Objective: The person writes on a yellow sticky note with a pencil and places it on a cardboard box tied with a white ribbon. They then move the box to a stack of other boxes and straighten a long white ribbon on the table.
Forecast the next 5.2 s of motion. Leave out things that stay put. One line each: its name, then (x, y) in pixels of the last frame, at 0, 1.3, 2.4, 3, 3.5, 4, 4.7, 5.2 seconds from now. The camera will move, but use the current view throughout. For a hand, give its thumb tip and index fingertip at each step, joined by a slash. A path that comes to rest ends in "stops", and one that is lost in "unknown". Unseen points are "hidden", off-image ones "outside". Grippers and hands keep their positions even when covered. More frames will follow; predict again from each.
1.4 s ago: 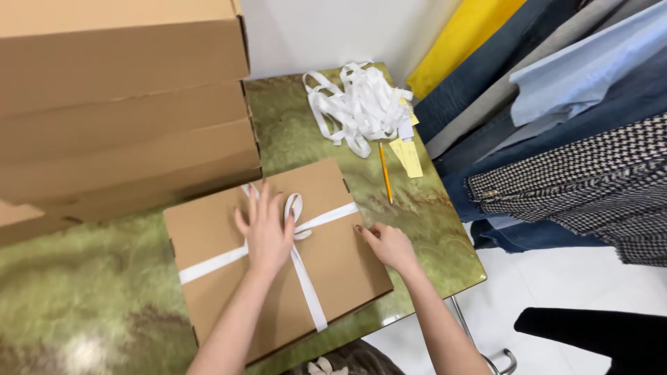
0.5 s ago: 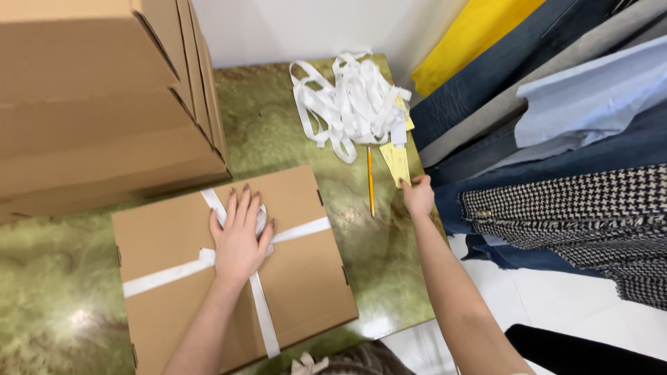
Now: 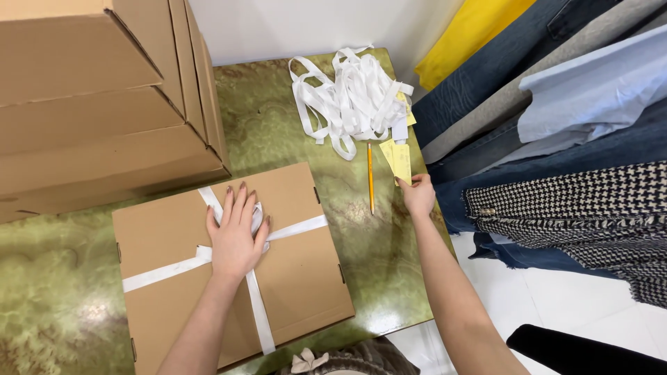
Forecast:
yellow sticky note: (402, 166) (410, 166) (286, 197) (291, 196) (291, 196) (291, 196) (286, 198) (285, 198)
yellow pencil: (370, 179) (370, 179) (370, 179) (372, 176) (364, 187) (346, 191) (293, 199) (294, 203)
left hand: (268, 219)/(254, 194) (266, 219)/(255, 195) (276, 238)/(272, 214) (280, 240)/(274, 214) (281, 241)/(276, 216) (279, 244)/(274, 219) (284, 249)/(274, 223) (286, 250)/(274, 223)
right hand: (396, 180)/(413, 182) (417, 175)/(419, 175) (301, 187)/(293, 175) (370, 192)/(379, 189) (367, 201)/(367, 195) (351, 198)/(344, 189) (300, 191)/(297, 192) (280, 207)/(279, 208)

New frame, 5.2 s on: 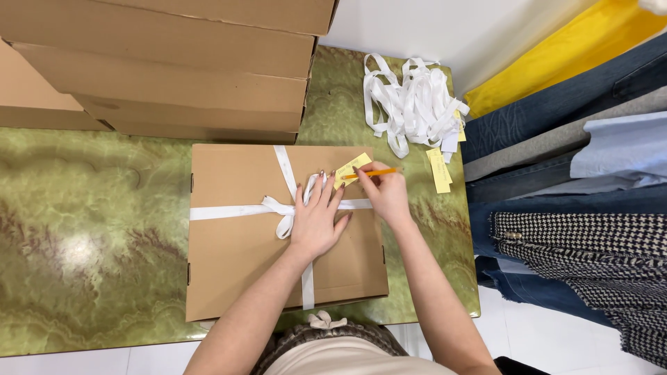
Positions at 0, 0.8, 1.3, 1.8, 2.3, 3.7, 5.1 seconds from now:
right hand: (359, 173)/(357, 174) (351, 171)/(350, 173) (351, 174)/(351, 175) (345, 178)/(346, 179) (349, 174)/(349, 175) (357, 174)/(356, 176) (349, 180)/(348, 183)

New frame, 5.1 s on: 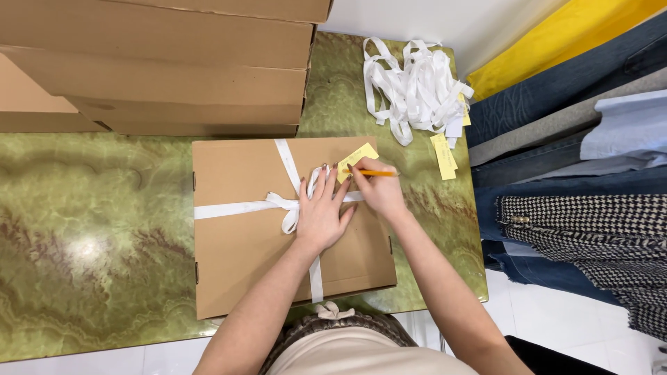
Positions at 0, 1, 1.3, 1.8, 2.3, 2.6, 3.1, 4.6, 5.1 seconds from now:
yellow sticky note: (357, 160) (354, 161) (357, 160) (357, 161) (356, 161) (357, 161) (357, 160) (360, 153) (347, 170)
yellow pencil: (372, 173) (381, 159) (373, 174) (379, 173) (384, 168) (379, 178) (380, 175) (360, 162) (372, 156)
right hand: (354, 172)/(352, 175) (360, 161)/(358, 163) (352, 170)/(350, 172) (359, 169)/(358, 172) (364, 166)/(363, 168) (357, 173)/(357, 176) (362, 170)/(360, 173) (359, 151)/(333, 162) (367, 148)/(346, 149)

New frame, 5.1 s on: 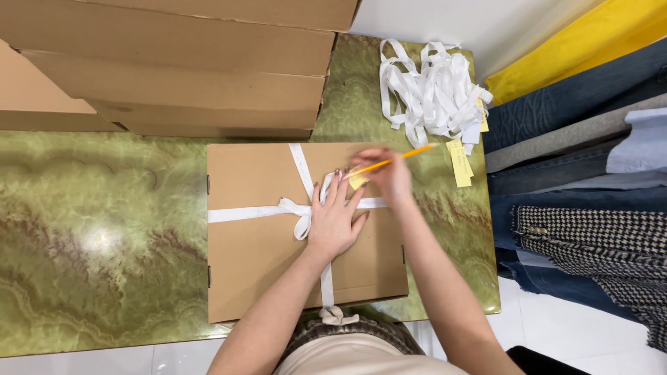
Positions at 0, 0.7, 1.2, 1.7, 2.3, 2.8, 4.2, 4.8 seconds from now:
yellow sticky note: (362, 176) (398, 155) (379, 163) (364, 177) (367, 174) (371, 171) stops
yellow pencil: (388, 161) (388, 160) (404, 143) (385, 156) (394, 150) (411, 143) (407, 153) (418, 157)
right hand: (383, 153)/(361, 153) (384, 149)/(359, 154) (406, 132)/(379, 132) (386, 145)/(359, 147) (395, 142)/(367, 144) (412, 136)/(386, 135) (403, 145)/(379, 145) (410, 148)/(392, 145)

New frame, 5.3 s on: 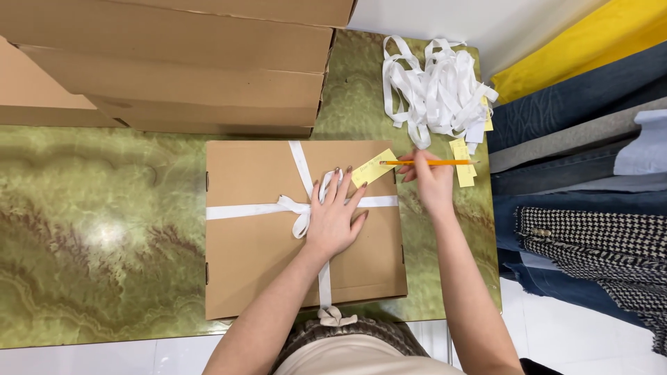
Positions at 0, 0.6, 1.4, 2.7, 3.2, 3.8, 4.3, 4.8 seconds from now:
yellow pencil: (428, 162) (410, 172) (409, 168) (413, 164) (438, 148) (388, 159) (442, 162) (423, 169)
right hand: (415, 154)/(401, 160) (389, 169)/(389, 171) (388, 167)/(387, 169) (392, 163)/(391, 164) (433, 131)/(405, 141) (388, 148)/(360, 150) (433, 154)/(422, 143) (419, 158)/(427, 121)

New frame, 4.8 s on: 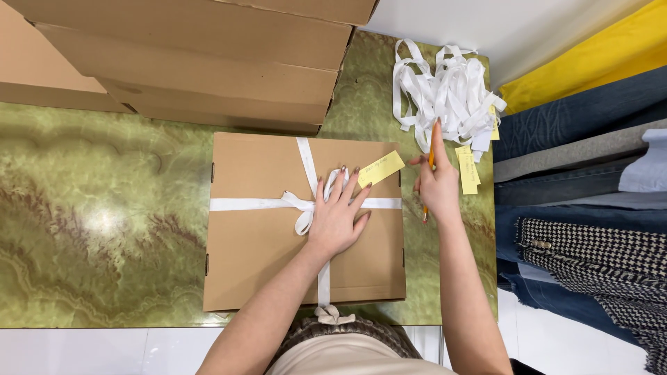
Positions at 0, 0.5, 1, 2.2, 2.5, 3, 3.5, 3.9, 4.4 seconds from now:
yellow sticky note: (380, 169) (379, 169) (374, 172) (368, 175) (366, 176) (369, 172) (363, 169) (358, 170) (359, 173)
yellow pencil: (429, 172) (427, 141) (411, 168) (406, 191) (392, 191) (404, 192) (409, 192) (410, 186) (413, 183)
left hand: (369, 214)/(369, 187) (368, 214)/(367, 189) (368, 213)/(366, 190) (365, 215)/(363, 190) (367, 218)/(363, 191) (362, 213)/(362, 187) (351, 207)/(355, 185) stops
right hand: (426, 161)/(437, 125) (429, 162)/(429, 144) (412, 148)/(378, 146) (384, 154)/(377, 155) (380, 154)/(380, 158) (390, 154)/(379, 168) (385, 153)/(369, 167) (379, 154)/(366, 167) (372, 156)/(374, 157)

